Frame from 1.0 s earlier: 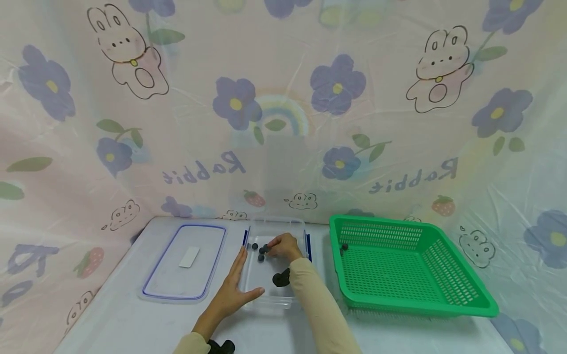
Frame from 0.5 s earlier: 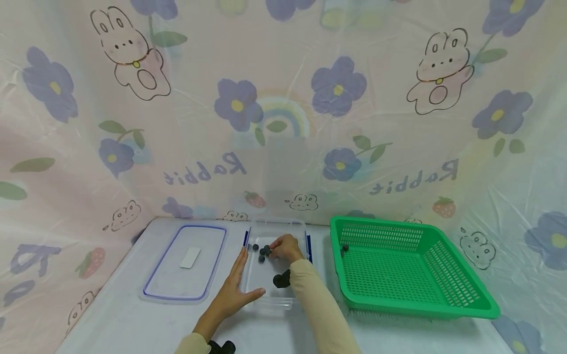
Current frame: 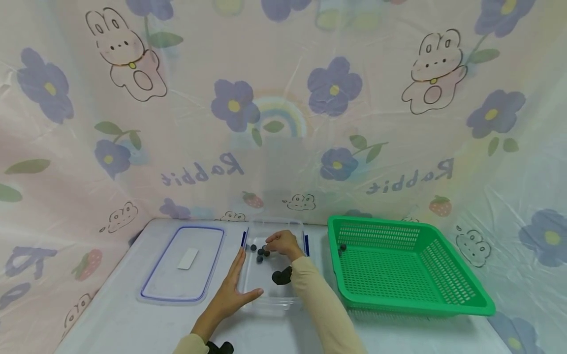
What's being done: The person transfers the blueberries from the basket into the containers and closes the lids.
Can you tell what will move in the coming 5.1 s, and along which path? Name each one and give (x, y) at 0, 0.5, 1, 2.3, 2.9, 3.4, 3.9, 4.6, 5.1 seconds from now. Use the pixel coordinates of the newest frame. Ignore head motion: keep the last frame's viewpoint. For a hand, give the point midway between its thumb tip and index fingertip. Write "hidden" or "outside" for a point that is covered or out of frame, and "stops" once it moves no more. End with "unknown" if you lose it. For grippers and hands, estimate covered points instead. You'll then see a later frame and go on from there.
right hand: (268, 247) (261, 242) (264, 239) (320, 216) (341, 213) (346, 223) (343, 232) (345, 247) (345, 253)

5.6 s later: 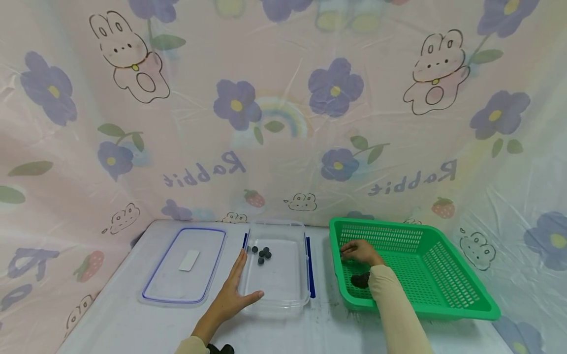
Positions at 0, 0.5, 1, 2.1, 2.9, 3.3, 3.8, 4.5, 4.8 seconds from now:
blueberry: (342, 254) (342, 254) (342, 252) (343, 237) (346, 226) (344, 218) (330, 212) (297, 213) (287, 212)
right hand: (345, 257) (344, 258) (345, 255) (347, 237) (351, 225) (349, 220) (335, 215) (300, 215) (289, 215)

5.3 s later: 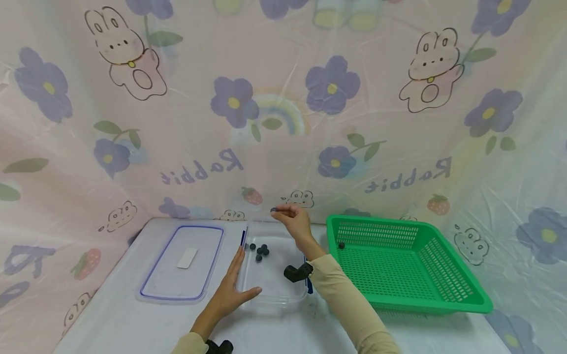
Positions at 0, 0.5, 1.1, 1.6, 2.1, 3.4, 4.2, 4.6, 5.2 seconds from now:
blueberry: (274, 209) (268, 216) (265, 225) (263, 230) (262, 237) stops
right hand: (276, 212) (269, 219) (267, 227) (265, 232) (265, 241) (262, 242) (261, 235) (262, 234) (275, 229)

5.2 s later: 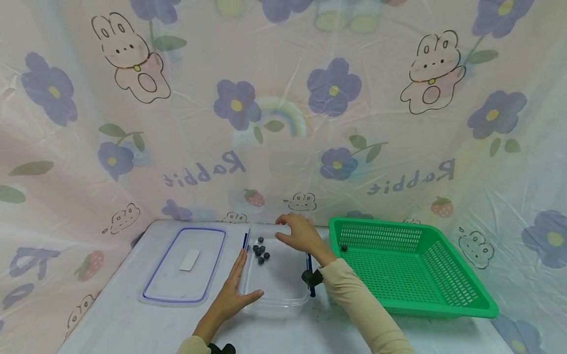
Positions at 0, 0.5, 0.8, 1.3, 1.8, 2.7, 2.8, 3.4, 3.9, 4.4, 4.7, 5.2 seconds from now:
right hand: (277, 231) (295, 222) (310, 215) (331, 206) (344, 205) (352, 212) (352, 213) (351, 223) (349, 231) (350, 242) (350, 247) (350, 250)

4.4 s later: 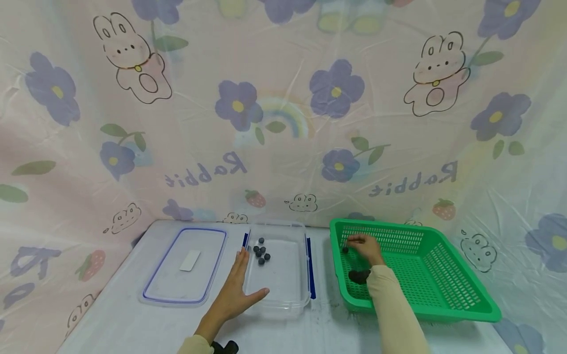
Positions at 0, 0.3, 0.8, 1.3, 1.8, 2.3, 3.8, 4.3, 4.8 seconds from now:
blueberry: (345, 250) (345, 250) (344, 250) (344, 250) (344, 248) (344, 238) (342, 220) (323, 221) (300, 233)
right hand: (351, 243) (351, 248) (351, 252) (349, 252) (349, 251) (348, 242) (347, 222) (327, 223) (303, 236)

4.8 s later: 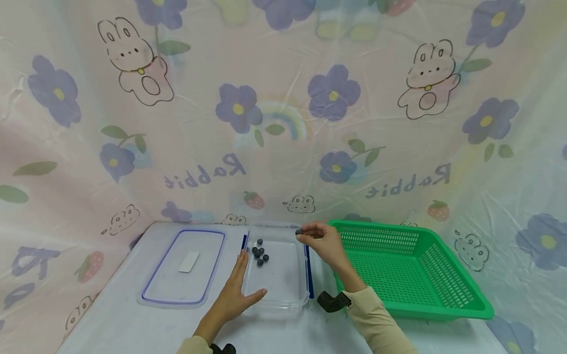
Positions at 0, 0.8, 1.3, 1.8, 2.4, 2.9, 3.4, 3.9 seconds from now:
blueberry: (299, 232) (279, 246) (270, 237) (266, 237) (260, 249) (260, 250) (260, 255) (260, 255)
right hand: (302, 236) (281, 250) (271, 239) (267, 241) (263, 253) (263, 255) (262, 243) (258, 234)

